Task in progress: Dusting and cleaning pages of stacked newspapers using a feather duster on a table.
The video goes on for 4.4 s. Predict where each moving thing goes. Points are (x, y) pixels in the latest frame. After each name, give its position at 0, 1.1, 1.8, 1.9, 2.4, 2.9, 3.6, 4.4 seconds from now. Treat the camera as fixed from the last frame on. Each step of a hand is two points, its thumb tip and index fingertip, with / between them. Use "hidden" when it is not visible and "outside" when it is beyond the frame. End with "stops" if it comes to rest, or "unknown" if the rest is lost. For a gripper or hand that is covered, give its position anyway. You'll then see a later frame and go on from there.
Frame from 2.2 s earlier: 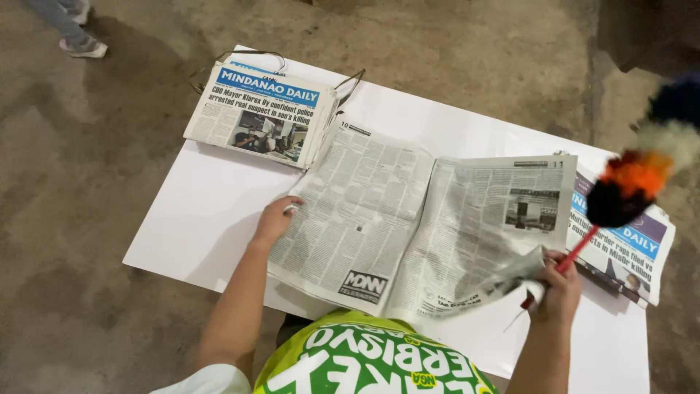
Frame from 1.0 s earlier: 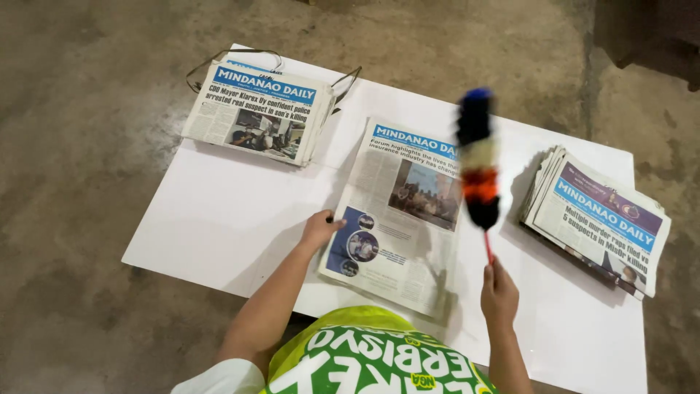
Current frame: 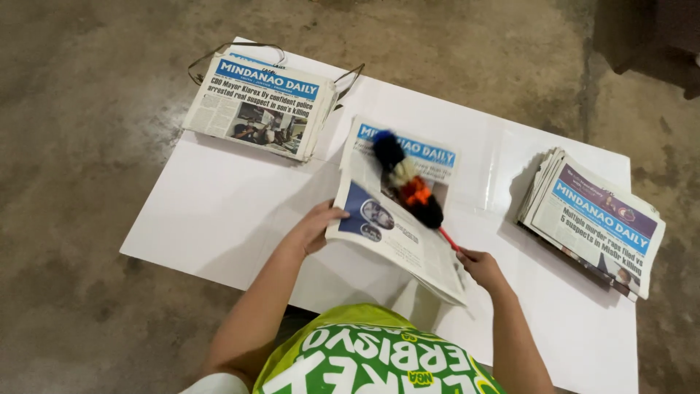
multicolored feather duster with red handle: (419, 200) (381, 241) (495, 214) (498, 212) (493, 207) (538, 214) (409, 221) (471, 212)
Mindanao Daily newspaper with purple banner: (399, 208) (366, 215) (362, 213) (363, 213) (367, 204) (440, 201) (356, 227) (380, 215)
left hand: (346, 215)/(347, 201) (353, 262)/(354, 250) (389, 265)/(399, 253) (397, 285)/(405, 259) (391, 265)/(395, 263) (407, 217)/(425, 208) (307, 254)/(302, 244) (320, 228)/(319, 214)
right hand: (457, 256)/(460, 251) (442, 273)/(442, 266) (494, 282)/(497, 282) (487, 278)/(491, 278) (486, 275)/(487, 275) (501, 274)/(498, 270) (450, 282)/(452, 274) (442, 287)/(443, 280)

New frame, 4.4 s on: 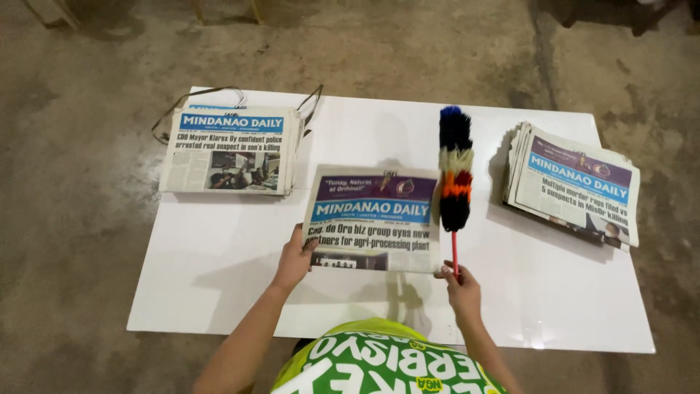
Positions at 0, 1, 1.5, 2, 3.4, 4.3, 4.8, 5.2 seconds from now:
multicolored feather duster with red handle: (456, 192) (573, 176) (590, 207) (457, 201) (449, 202) (423, 170) (508, 135) (528, 176)
Mindanao Daily newspaper with purple banner: (372, 221) (545, 186) (589, 193) stops
Mindanao Daily newspaper with 'CDO Mayor' headline: (226, 151) (226, 151) (226, 151) (226, 151) (340, 245) (367, 245) (382, 235) (378, 234)
left hand: (316, 242)/(311, 228) (455, 197)/(459, 183) (447, 192)/(447, 172) (299, 207)/(292, 182) (320, 268)/(307, 245) (345, 250)/(347, 246) (352, 280)/(351, 247) (322, 276)/(305, 245)
right hand: (445, 270)/(445, 263) (547, 262)/(544, 258) (542, 267)/(537, 278) (442, 262)/(435, 275) (430, 266)/(432, 278) (410, 248)/(402, 248) (430, 237)/(452, 223) (473, 243)/(496, 246)

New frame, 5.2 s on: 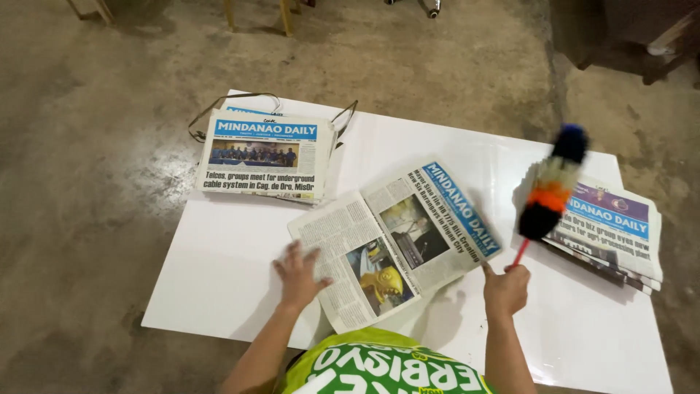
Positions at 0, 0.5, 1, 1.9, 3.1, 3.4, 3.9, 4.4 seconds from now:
multicolored feather duster with red handle: (545, 205) (362, 269) (445, 219) (457, 251) (520, 228) (544, 251) (412, 280) (452, 279)
Mindanao Daily newspaper with 'CDO Mayor' headline: (394, 241) (392, 246) (387, 251) (388, 237) (429, 188) (411, 220) (423, 241) (444, 249)
left hand: (332, 279)/(319, 248) (311, 254)/(297, 231) (304, 237)/(295, 236) (296, 234)/(298, 218) (367, 208)/(368, 206) (403, 316)/(395, 319) (420, 346)/(423, 344) (437, 345)/(436, 343)
right hand: (484, 265)/(507, 270) (417, 318)/(413, 298) (463, 289)/(465, 278) (485, 317)/(486, 310) (505, 295)/(506, 290) (509, 313)/(511, 307) (457, 344)/(454, 330) (467, 353)/(468, 349)

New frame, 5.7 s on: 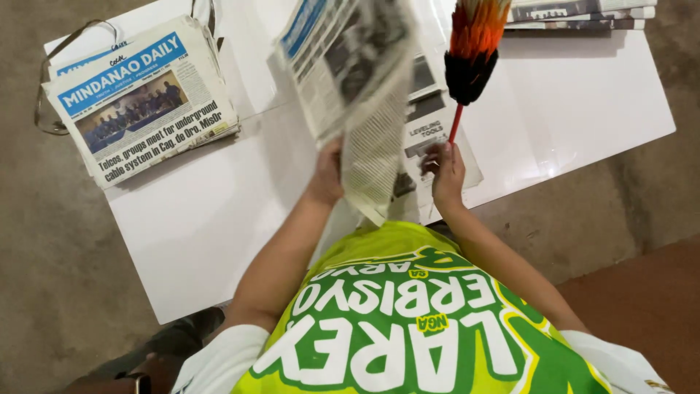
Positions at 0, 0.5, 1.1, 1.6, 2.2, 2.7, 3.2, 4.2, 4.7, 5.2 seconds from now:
multicolored feather duster with red handle: (474, 49) (474, 84) (355, 124) (453, 90) (396, 109) (386, 112) (352, 121) (453, 112) (452, 115) (446, 112)
Mindanao Daily newspaper with 'CDO Mayor' headline: (366, 104) (320, 125) (314, 120) (329, 123) (339, 121) stops
left hand: (351, 136)/(363, 137) (216, 197)/(223, 190) (152, 128)/(179, 129) (240, 152)/(187, 114) (360, 176)/(366, 134) (361, 168)/(365, 140) (359, 171)/(363, 145) (379, 184)/(387, 145) (390, 192)/(405, 157) (382, 178)/(386, 134)
right hand: (450, 142)/(434, 149) (455, 168)/(454, 169) (414, 180)/(414, 166) (474, 173)/(478, 158) (438, 176)/(436, 163) (448, 163)/(443, 150) (422, 168)/(420, 154) (481, 191)/(487, 179) (476, 197)/(483, 185) (470, 194)/(472, 181)

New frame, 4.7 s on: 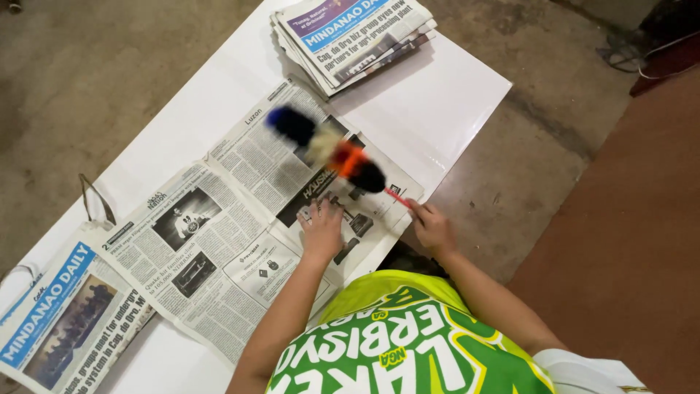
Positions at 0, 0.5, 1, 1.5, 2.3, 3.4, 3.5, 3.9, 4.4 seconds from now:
multicolored feather duster with red handle: (350, 163) (345, 163) (297, 149) (320, 118) (308, 93) (162, 140) (176, 111) (252, 138) (258, 149)
Mindanao Daily newspaper with 'CDO Mayor' headline: (260, 224) (260, 224) (260, 224) (252, 216) (238, 214) (180, 275) (183, 271) (229, 252) (237, 226)
left hand: (344, 248)/(338, 212) (327, 241)/(310, 205) (301, 260)/(274, 246) (225, 302)/(201, 319) (301, 264)/(289, 250) (268, 179)/(255, 173) (257, 197)/(237, 187) (154, 361)/(146, 356) (195, 346)/(185, 354)
right hand: (408, 215)/(408, 202) (402, 215)/(398, 203) (361, 186)/(363, 183) (368, 182)/(376, 173) (364, 160)/(370, 148) (273, 220)/(292, 214) (276, 184)/(272, 199) (317, 192)/(314, 203) (337, 173)/(331, 173)

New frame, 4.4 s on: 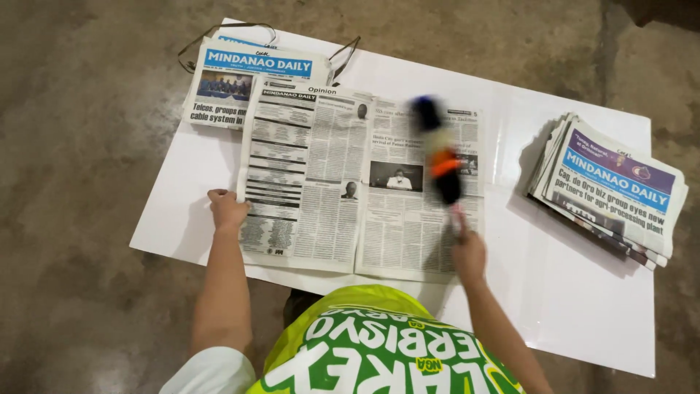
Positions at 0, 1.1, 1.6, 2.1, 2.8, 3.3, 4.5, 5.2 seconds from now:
multicolored feather duster with red handle: (444, 169) (414, 210) (512, 191) (519, 188) (544, 124) (482, 111) (363, 218) (514, 193)
Mindanao Daily newspaper with 'CDO Mayor' headline: (363, 184) (370, 183) (373, 184) (372, 186) (376, 187) (366, 194) (371, 197) (373, 194)
left hand: (247, 204)/(235, 199) (258, 192)/(252, 194) (260, 190)/(255, 193) (260, 191)/(253, 192) (307, 173)/(275, 158) (337, 165)/(326, 157) (256, 199)/(248, 197) (260, 199)/(246, 189)
right hand: (464, 244)/(458, 239) (461, 268)/(453, 247) (491, 257)/(503, 262) (489, 258)/(499, 263) (481, 206)/(487, 208) (450, 188)/(427, 201) (414, 267)/(404, 251) (488, 257)/(495, 262)

